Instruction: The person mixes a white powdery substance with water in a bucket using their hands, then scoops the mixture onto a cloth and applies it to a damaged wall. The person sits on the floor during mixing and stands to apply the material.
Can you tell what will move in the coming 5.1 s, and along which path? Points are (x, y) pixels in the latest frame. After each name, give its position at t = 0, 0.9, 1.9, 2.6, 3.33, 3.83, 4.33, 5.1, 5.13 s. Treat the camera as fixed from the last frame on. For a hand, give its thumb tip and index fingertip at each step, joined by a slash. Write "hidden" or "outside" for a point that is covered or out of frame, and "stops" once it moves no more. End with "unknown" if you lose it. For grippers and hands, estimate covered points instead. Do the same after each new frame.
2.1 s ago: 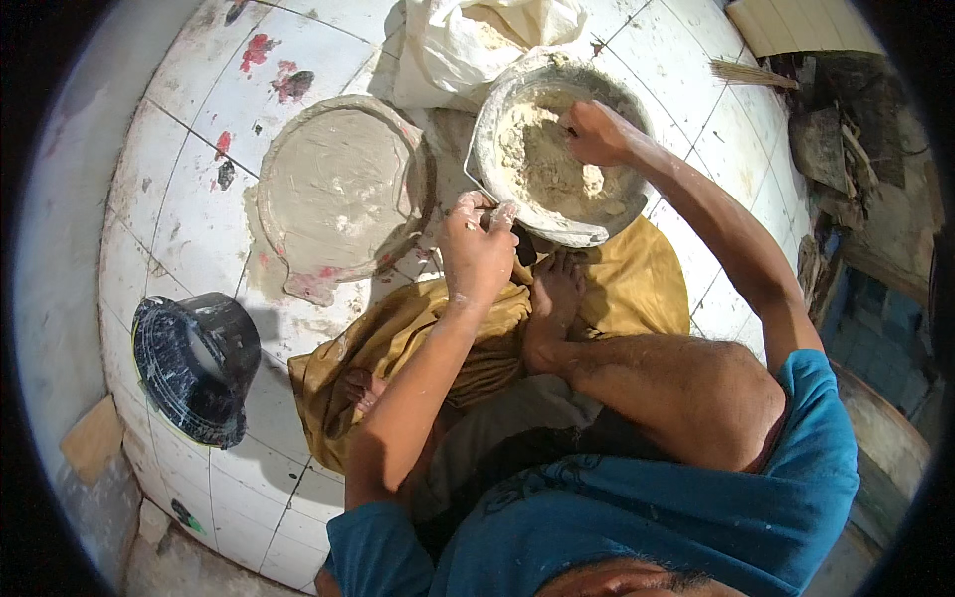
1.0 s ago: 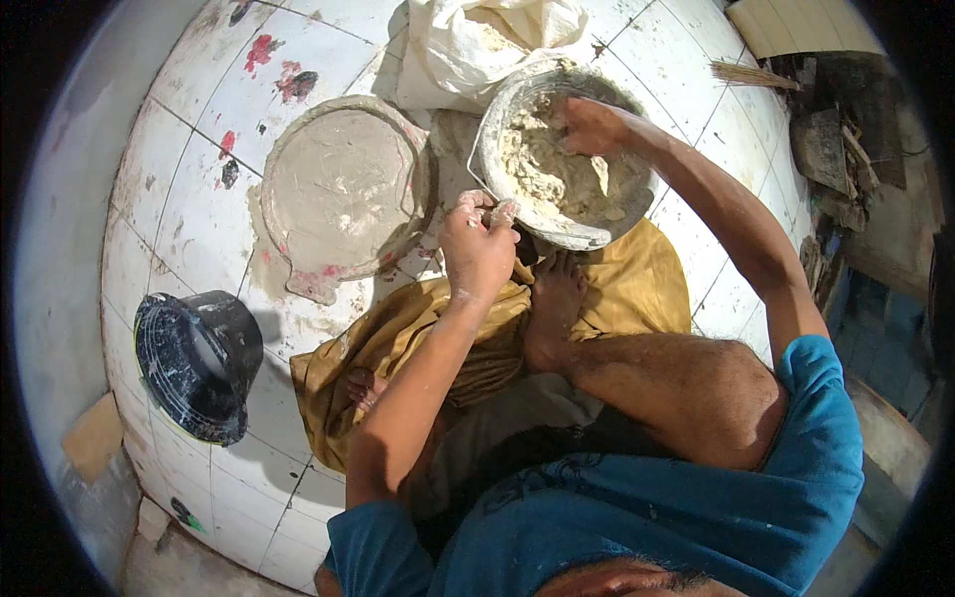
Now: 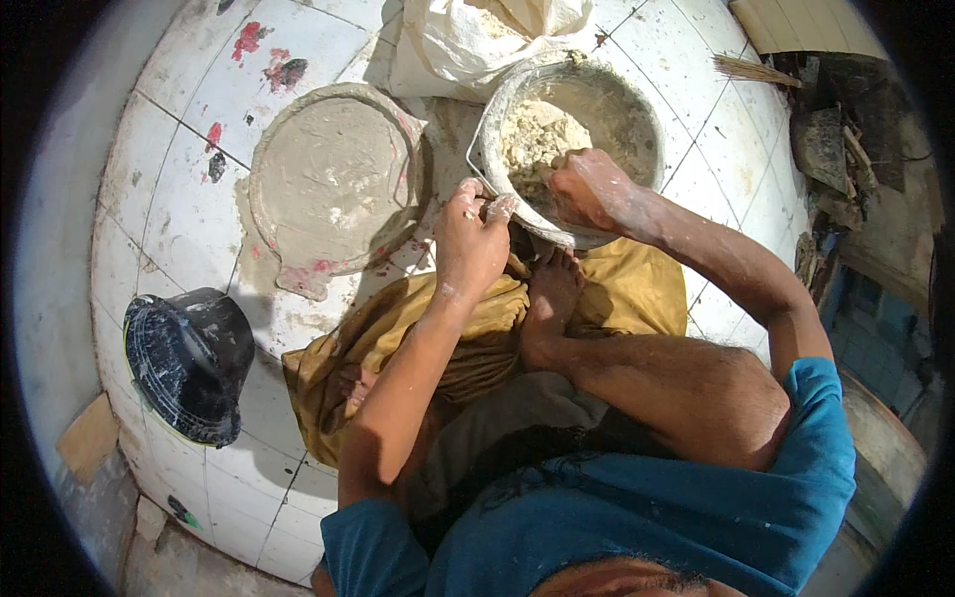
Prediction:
plaster-coated bucket with wire handle: (571, 152) (573, 150) (575, 169) (576, 174) (590, 188) (588, 189) (590, 187) (589, 196) (589, 195)
plaster-covered mixing scraper: (543, 185) (529, 178) (561, 162) (538, 143) (537, 161) (595, 196) (544, 152) hidden hidden
left hand: (503, 203)/(495, 200) (509, 199)/(495, 201) (502, 201)/(487, 198) (507, 207)/(496, 211) (511, 211)/(510, 207) (507, 164)/(504, 157) (518, 229)/(515, 225) (515, 219)/(510, 210) (513, 216)/(508, 208)
right hand: (562, 196)/(572, 191) (568, 185)/(562, 174) (589, 173)/(583, 165) (570, 155)/(568, 147) (570, 177)/(557, 160) (632, 205)/(619, 196) (572, 163)/(575, 158) (559, 175)/(547, 162) (561, 175)/(547, 162)

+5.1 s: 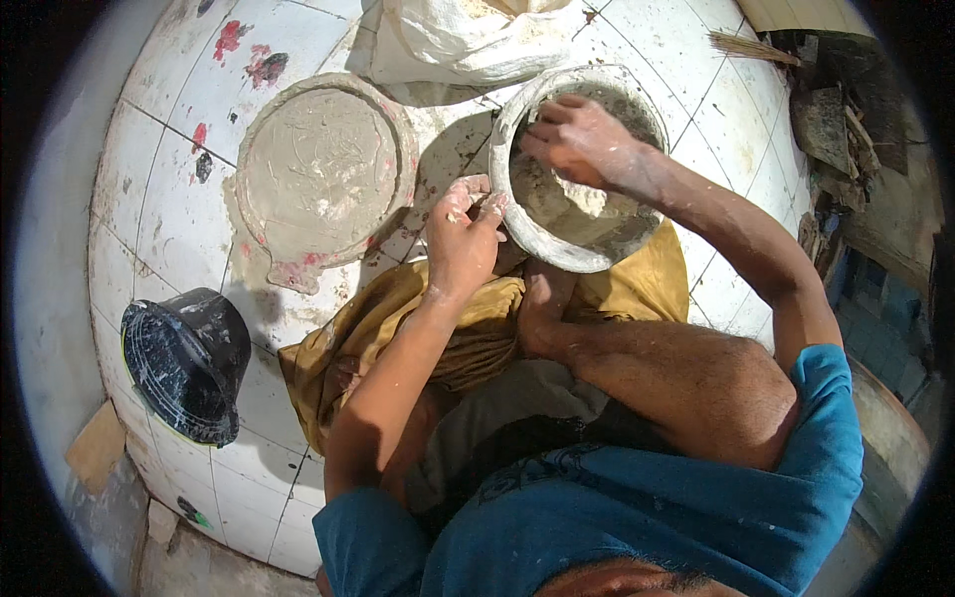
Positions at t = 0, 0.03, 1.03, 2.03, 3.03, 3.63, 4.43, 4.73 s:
plaster-covered mixing scraper: hidden hidden (549, 135) (536, 143) (555, 144) (587, 126) (528, 168) (581, 154)
left hand: (503, 197)/(497, 188) (501, 194)/(496, 185) (498, 177)/(494, 167) (500, 186)/(497, 170) (497, 174)/(496, 161) (496, 176)/(492, 166) stops
right hand: (548, 149)/(535, 137) (550, 150)/(535, 137) (572, 138)/(567, 129) (571, 163)/(551, 153) (568, 155)/(567, 148) (611, 127)/(618, 123) (559, 175)/(531, 159) (645, 178)/(627, 158)

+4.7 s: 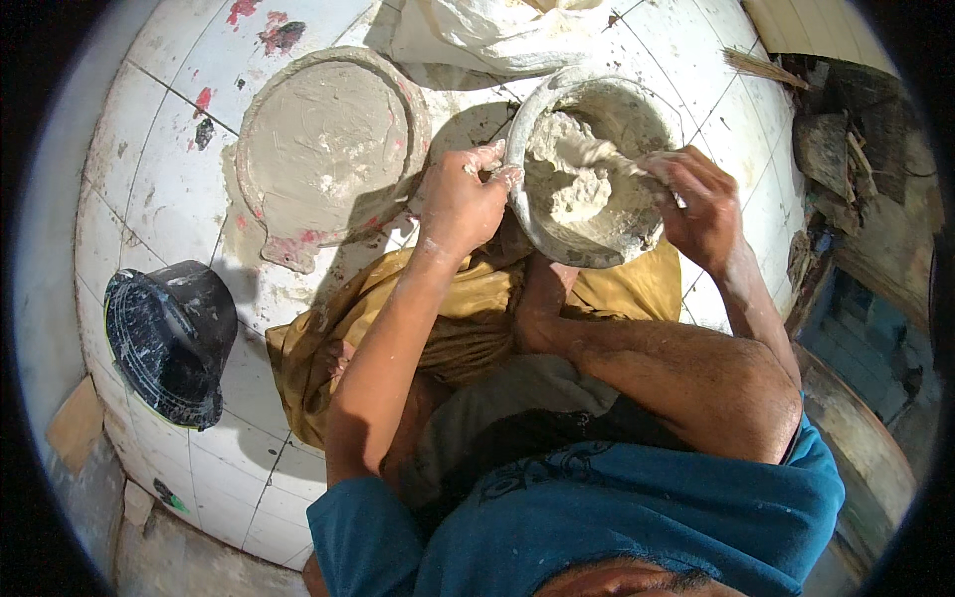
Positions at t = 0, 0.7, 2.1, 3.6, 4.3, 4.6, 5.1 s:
plaster-coated bucket with wire handle: (591, 169) (589, 170) (583, 168) (557, 165) (551, 155) (550, 157) (559, 158)
plaster-covered mixing scraper: (600, 157) (603, 145) (569, 133) (512, 128) (552, 163) (502, 123) (532, 143)
left hand: (514, 175)/(502, 157) (513, 158)/(504, 147) (517, 209)/(509, 202) (486, 208)/(485, 201) (457, 128)/(465, 124) (479, 206)/(472, 194) (471, 153)/(464, 137)
right hand: (660, 187)/(646, 166) (667, 176)/(663, 156) (602, 145)/(593, 118) (573, 139)/(545, 126) (593, 159)/(563, 150) (549, 132)/(534, 122) (569, 157)/(553, 155)

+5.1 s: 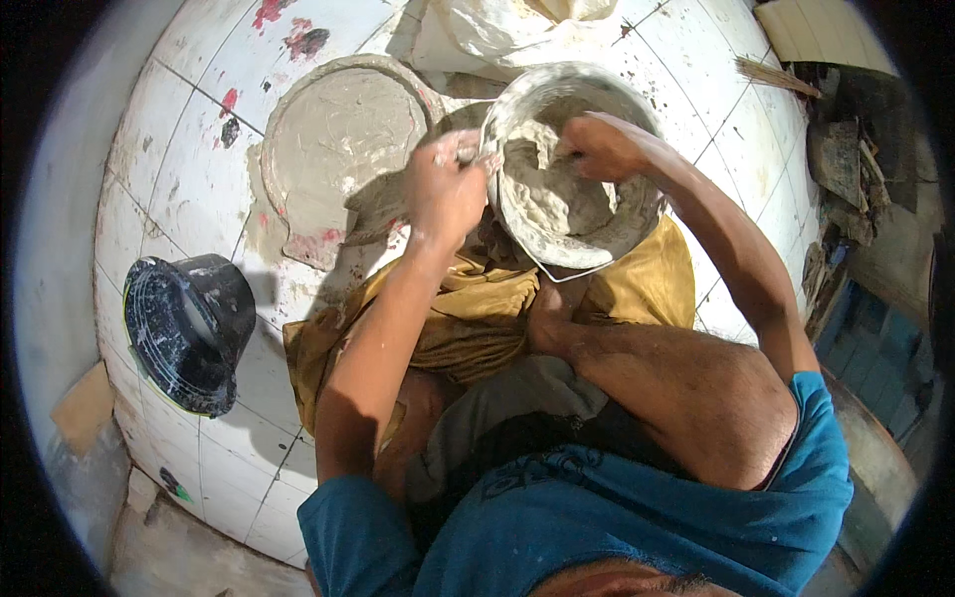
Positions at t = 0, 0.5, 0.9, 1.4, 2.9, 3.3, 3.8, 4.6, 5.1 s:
plaster-coated bucket with wire handle: (575, 166) (570, 157) (550, 158) (551, 162) (550, 161) (552, 161) (549, 153) (538, 145) (530, 143)
plaster-covered mixing scraper: (549, 151) (521, 134) (535, 140) (503, 132) (554, 137) (567, 138) (553, 123) (534, 166) (491, 113)
left hand: (490, 158)/(484, 143) (492, 167)/(480, 157) (492, 89)/(477, 80) (462, 178)/(458, 164) (457, 147)/(453, 144) (455, 142)/(452, 139) (455, 95)/(451, 91) (442, 84)/(437, 83) (429, 128)/(432, 113)
right hand: (584, 165)/(569, 163) (557, 138)/(543, 132) (571, 152)/(564, 148) (536, 133)/(539, 137) (616, 173)/(608, 159) (636, 180)/(620, 153) (616, 153)/(594, 128) (562, 157)/(562, 155) (515, 121)/(523, 120)

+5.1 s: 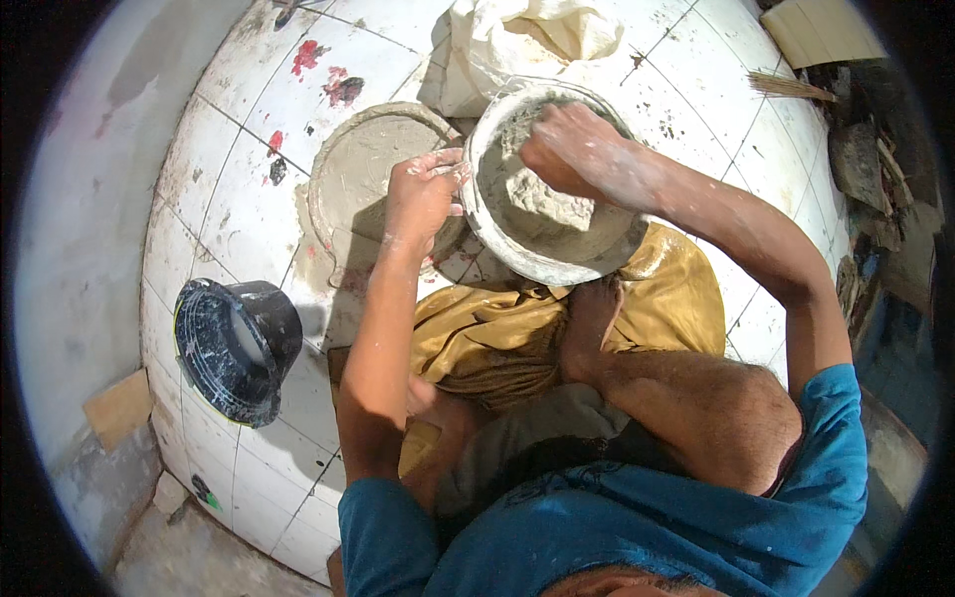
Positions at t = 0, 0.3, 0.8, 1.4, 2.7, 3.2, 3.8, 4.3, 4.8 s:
plaster-covered mixing scraper: (519, 155) (537, 150) (539, 161) (563, 139) (554, 173) (580, 168) (583, 166) (579, 166) (607, 178)
flat red scraper smeared with plaster: (355, 276) (355, 276) (355, 276) (355, 276) (355, 276) (355, 276) (361, 273) (510, 224) (567, 180)
left hand: (464, 171)/(467, 156) (468, 170)/(473, 154) (469, 169)/(472, 157) (470, 169)/(472, 159) (476, 164)/(476, 156) (467, 165)/(470, 158) (356, 281)/(349, 286) (484, 249)/(478, 246) (570, 211)/(561, 199)
right hand: (541, 162)/(549, 161) (530, 211)/(525, 203) (577, 225)/(552, 218) (607, 162)/(597, 139) (585, 196)/(570, 184) (617, 167)/(605, 157) (619, 173)/(607, 169) (607, 180)/(590, 169) (618, 199)/(609, 183)

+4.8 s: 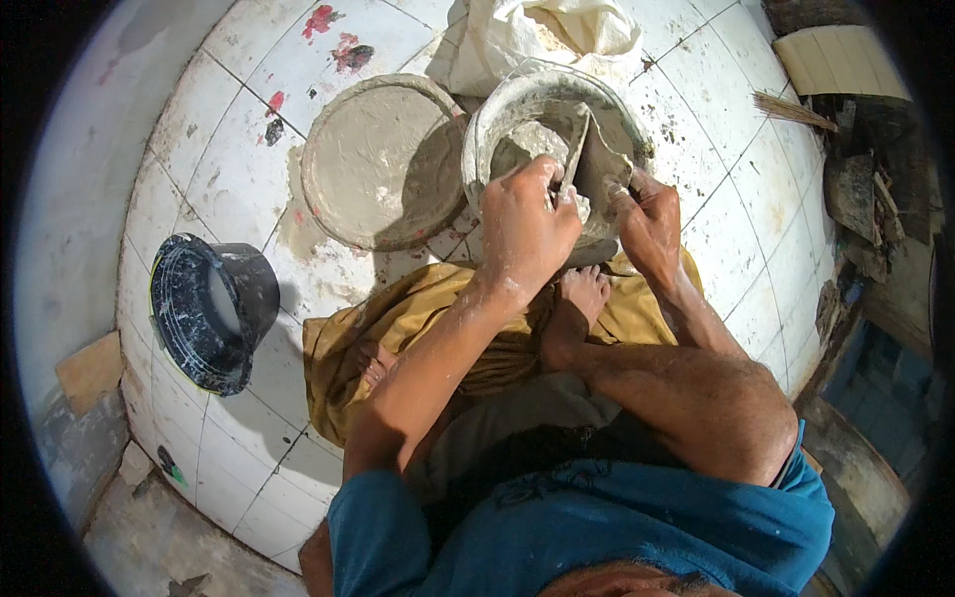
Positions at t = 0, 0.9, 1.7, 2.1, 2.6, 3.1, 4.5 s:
plaster-covered mixing scraper: (603, 167) (567, 154) (591, 170) (550, 160) (551, 121) (562, 151) (579, 154)
flat red scraper smeared with plaster: (575, 152) (544, 200) (497, 126) (476, 125) (375, 163) (360, 201) (371, 188)
left hand: (565, 194)/(557, 182) (530, 236)/(533, 231) (449, 137)/(439, 126) (421, 145)/(417, 131) (333, 179)/(341, 170) (338, 201)/(334, 197) (459, 158)/(452, 153)
right hand: (612, 189)/(604, 173) (604, 157)/(590, 152) (611, 171)/(616, 172) (571, 194)/(573, 190) (578, 152)/(578, 145) (581, 184)/(584, 175) (550, 17)/(535, 18)

